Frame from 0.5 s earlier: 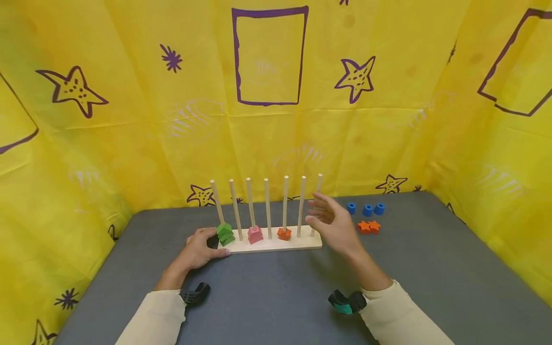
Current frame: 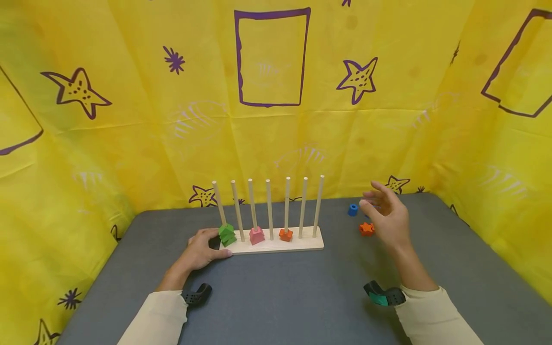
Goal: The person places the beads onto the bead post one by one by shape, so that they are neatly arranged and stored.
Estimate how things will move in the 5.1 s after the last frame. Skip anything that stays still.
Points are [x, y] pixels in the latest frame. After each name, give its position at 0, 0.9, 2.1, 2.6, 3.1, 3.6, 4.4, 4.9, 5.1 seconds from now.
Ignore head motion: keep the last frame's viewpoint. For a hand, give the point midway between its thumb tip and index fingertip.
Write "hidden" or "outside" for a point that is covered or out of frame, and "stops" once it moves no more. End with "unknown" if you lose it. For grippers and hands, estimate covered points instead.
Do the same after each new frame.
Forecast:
orange star bead: [376, 228] [376, 228] [375, 229] [379, 224] [378, 214] [373, 191] [320, 163] [290, 166] [287, 170]
right hand: [365, 193] [388, 208] [373, 227] [380, 219] [378, 209] [374, 188] [320, 157] [287, 160] [282, 164]

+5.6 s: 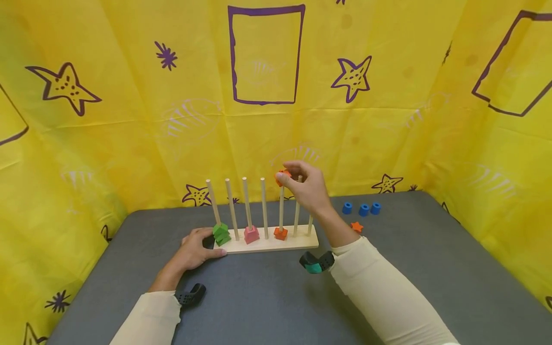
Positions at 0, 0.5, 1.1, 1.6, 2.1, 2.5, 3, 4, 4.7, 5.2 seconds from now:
orange star bead: [283, 177] [283, 185] [283, 202] [283, 215] [281, 225] stops
right hand: [276, 172] [278, 179] [277, 199] [276, 213] [277, 220] [277, 222] [285, 217] [366, 196] [365, 211] [361, 218]

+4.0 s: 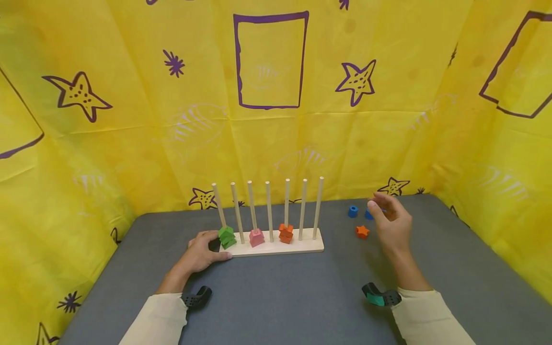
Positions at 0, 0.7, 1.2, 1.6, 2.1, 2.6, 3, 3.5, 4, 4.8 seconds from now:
orange star bead: [362, 231] [362, 231] [362, 231] [360, 231] [359, 233] [362, 224] [363, 212] [355, 189] [332, 171] [291, 171]
right hand: [371, 199] [370, 215] [366, 221] [361, 228] [355, 229] [357, 221] [358, 209] [352, 187] [331, 168] [286, 169]

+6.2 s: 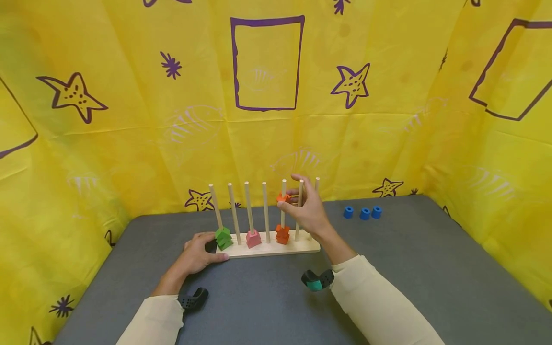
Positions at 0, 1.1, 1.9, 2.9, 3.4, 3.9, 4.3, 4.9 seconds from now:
orange star bead: [283, 199] [283, 220] stops
blue cylinder bead: [348, 212] [348, 212] [348, 212] [348, 212] [344, 213] [344, 210] [345, 191] [329, 170]
right hand: [281, 190] [279, 215] [291, 217] [344, 197] [342, 212] [341, 209] [342, 187] [325, 165]

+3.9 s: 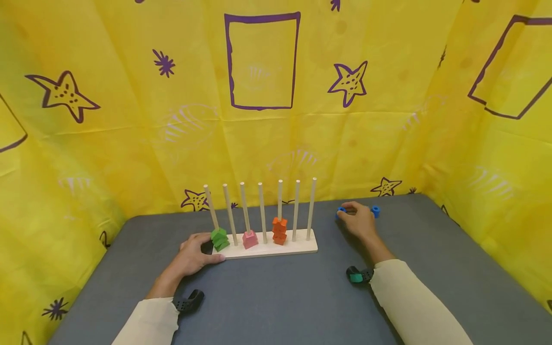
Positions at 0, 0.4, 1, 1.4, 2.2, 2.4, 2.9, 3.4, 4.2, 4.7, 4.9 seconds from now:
blue cylinder bead: [342, 210] [342, 192] [325, 171] [318, 173] [312, 198] [311, 205] [310, 219] [309, 231] [308, 236] stops
right hand: [339, 209] [339, 187] [322, 165] [314, 168] [308, 196] [307, 202] [305, 217] [304, 230] [317, 219] [350, 197] [357, 198]

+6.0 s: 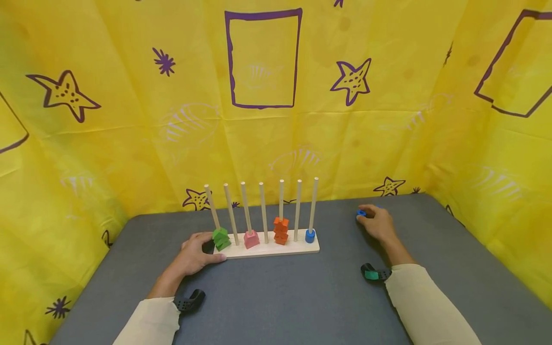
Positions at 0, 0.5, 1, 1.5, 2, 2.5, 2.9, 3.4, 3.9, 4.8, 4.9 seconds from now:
blue cylinder bead: [361, 214] [358, 195] [345, 175] [322, 172] [315, 183] [313, 202] [312, 216] [310, 228] stops
right hand: [358, 212] [354, 191] [341, 169] [317, 168] [310, 179] [307, 202] [305, 215] [307, 219] [335, 196] [378, 190] [378, 192]

